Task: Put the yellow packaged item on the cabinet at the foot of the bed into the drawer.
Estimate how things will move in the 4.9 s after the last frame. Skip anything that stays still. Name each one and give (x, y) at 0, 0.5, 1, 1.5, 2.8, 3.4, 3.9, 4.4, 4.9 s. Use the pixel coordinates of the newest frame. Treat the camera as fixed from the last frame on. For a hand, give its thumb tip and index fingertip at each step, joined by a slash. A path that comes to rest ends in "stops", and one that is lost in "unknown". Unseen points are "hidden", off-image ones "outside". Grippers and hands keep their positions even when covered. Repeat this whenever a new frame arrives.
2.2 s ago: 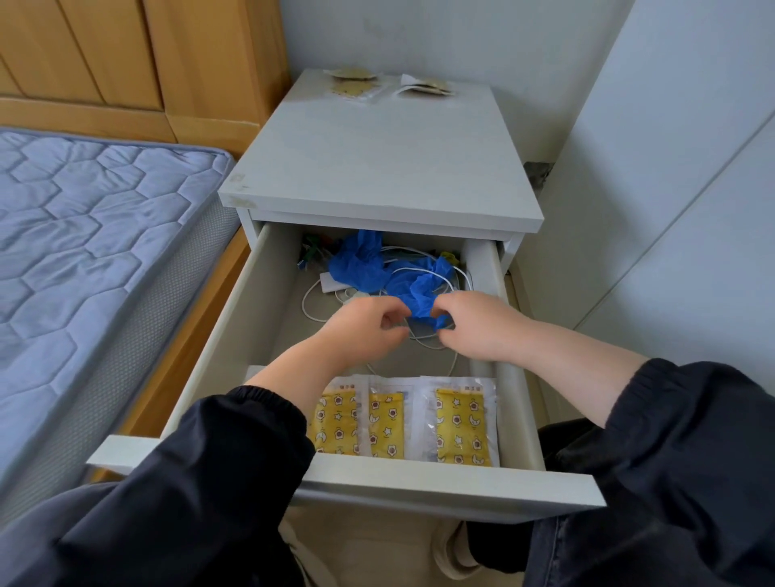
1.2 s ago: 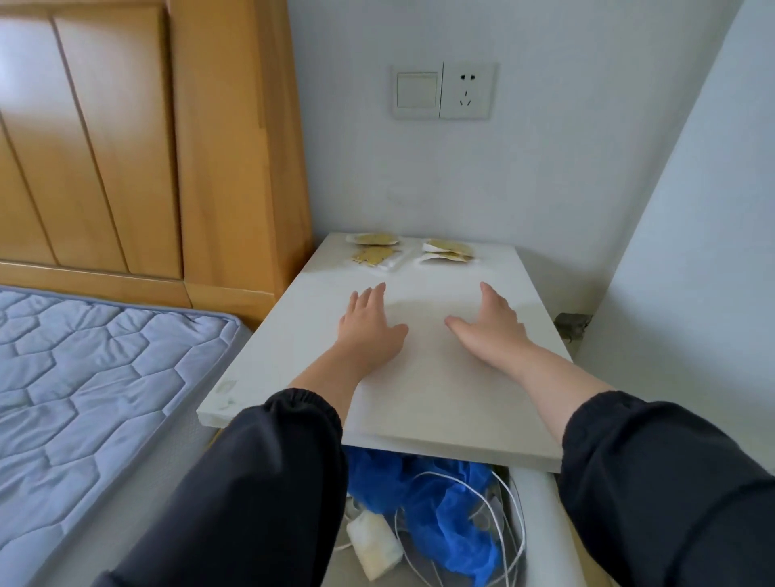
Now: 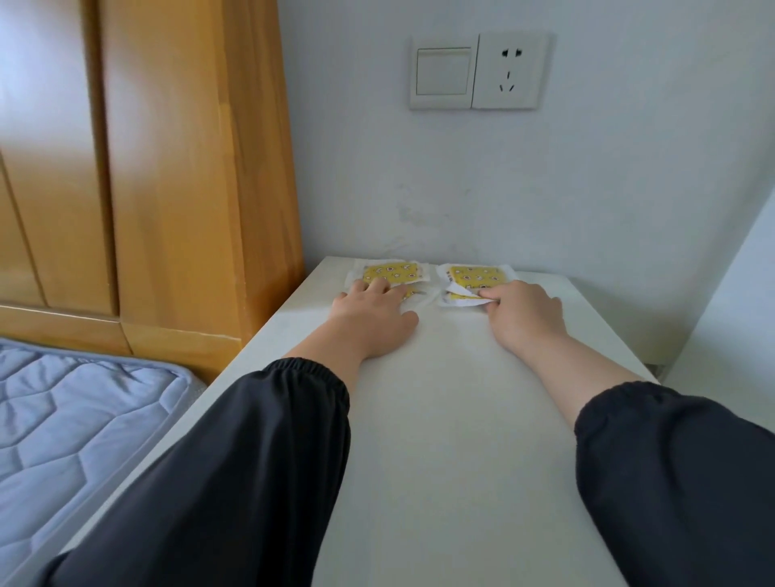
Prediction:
stack of yellow patterned packets: (391, 277) (395, 329) (416, 360) (426, 372) (395, 353) (406, 339) (433, 367) outside outside
stack of yellow patterned packets: (473, 282) (500, 332) (505, 358) (511, 369) (553, 389) (524, 362) (524, 384) outside outside
left hand: (409, 306)/(406, 278) (435, 369)/(423, 361) (408, 333)/(391, 397) (448, 383)/(397, 317) (378, 371)/(357, 288) (398, 361)/(370, 303) (422, 357)/(449, 373) outside outside
right hand: (501, 297)/(477, 286) (515, 353)/(505, 368) (514, 349)/(512, 368) (479, 389)/(515, 346) (524, 380)/(548, 385) (520, 357)/(503, 339) (508, 386)/(508, 361) outside outside

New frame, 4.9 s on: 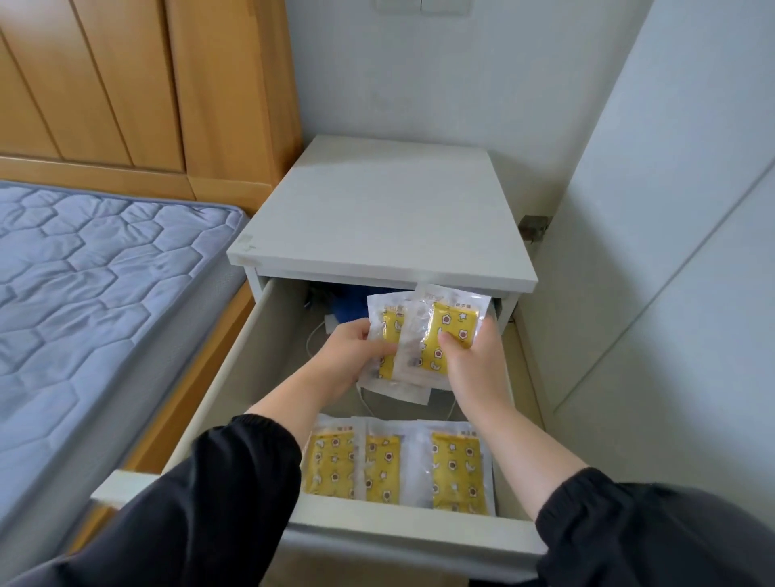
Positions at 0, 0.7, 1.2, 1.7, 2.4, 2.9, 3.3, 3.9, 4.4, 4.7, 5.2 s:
stack of yellow patterned packets: (390, 343) (333, 401) (309, 439) (264, 469) (282, 472) (270, 480) stops
stack of yellow patterned packets: (444, 336) (428, 392) (392, 430) (383, 429) (371, 444) (350, 475) (343, 481) (347, 478) (345, 491) (345, 491) hidden
white nightstand drawer: (369, 430) (369, 430) (369, 430) (369, 430) (369, 430) (369, 430) (369, 430) (369, 430) (360, 452) (362, 450) (366, 407)
left hand: (398, 348)/(402, 338) (336, 378)/(332, 372) (324, 411)/(325, 407) (261, 440)/(273, 410) (261, 503)/(315, 431) (283, 493)/(310, 418) (320, 489)/(333, 441) (343, 465)/(356, 428) (379, 469)/(385, 438) (382, 466)/(386, 445) (394, 401)/(364, 427)
right hand: (443, 328)/(453, 313) (434, 379)/(425, 374) (397, 414)/(381, 411) (391, 412)/(377, 410) (380, 427)/(382, 420) (350, 464)/(357, 430) (341, 466)/(349, 439) (366, 452)/(363, 415) outside/(389, 520) (408, 579)/(402, 513) (410, 453)/(425, 441)

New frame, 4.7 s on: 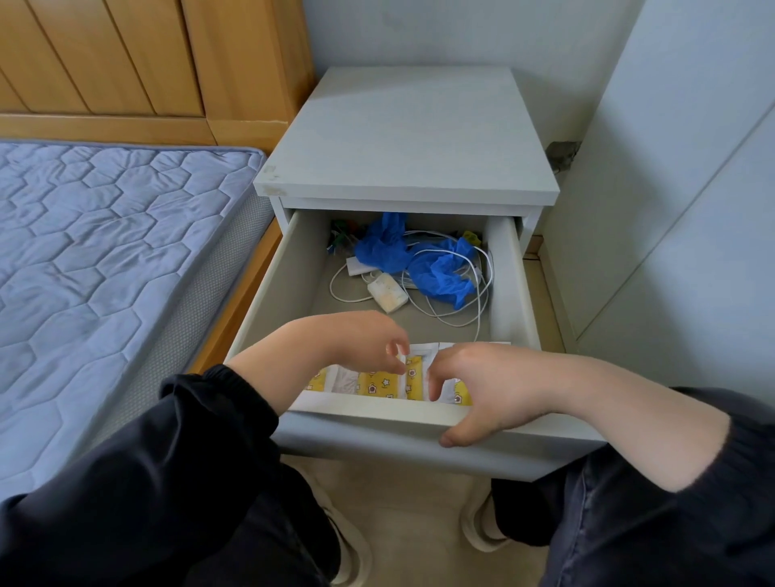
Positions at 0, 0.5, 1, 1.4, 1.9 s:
white nightstand drawer: (390, 356) (393, 321) (400, 276) (400, 257) (402, 251)
left hand: (409, 366)/(411, 352) (417, 309)/(390, 334) (410, 261)/(409, 234) (412, 226)/(399, 158) (409, 224)/(406, 165)
right hand: (433, 442)/(427, 398) (433, 349)/(447, 340) (455, 280)/(460, 247) (443, 234)/(468, 159) (467, 241)/(470, 180)

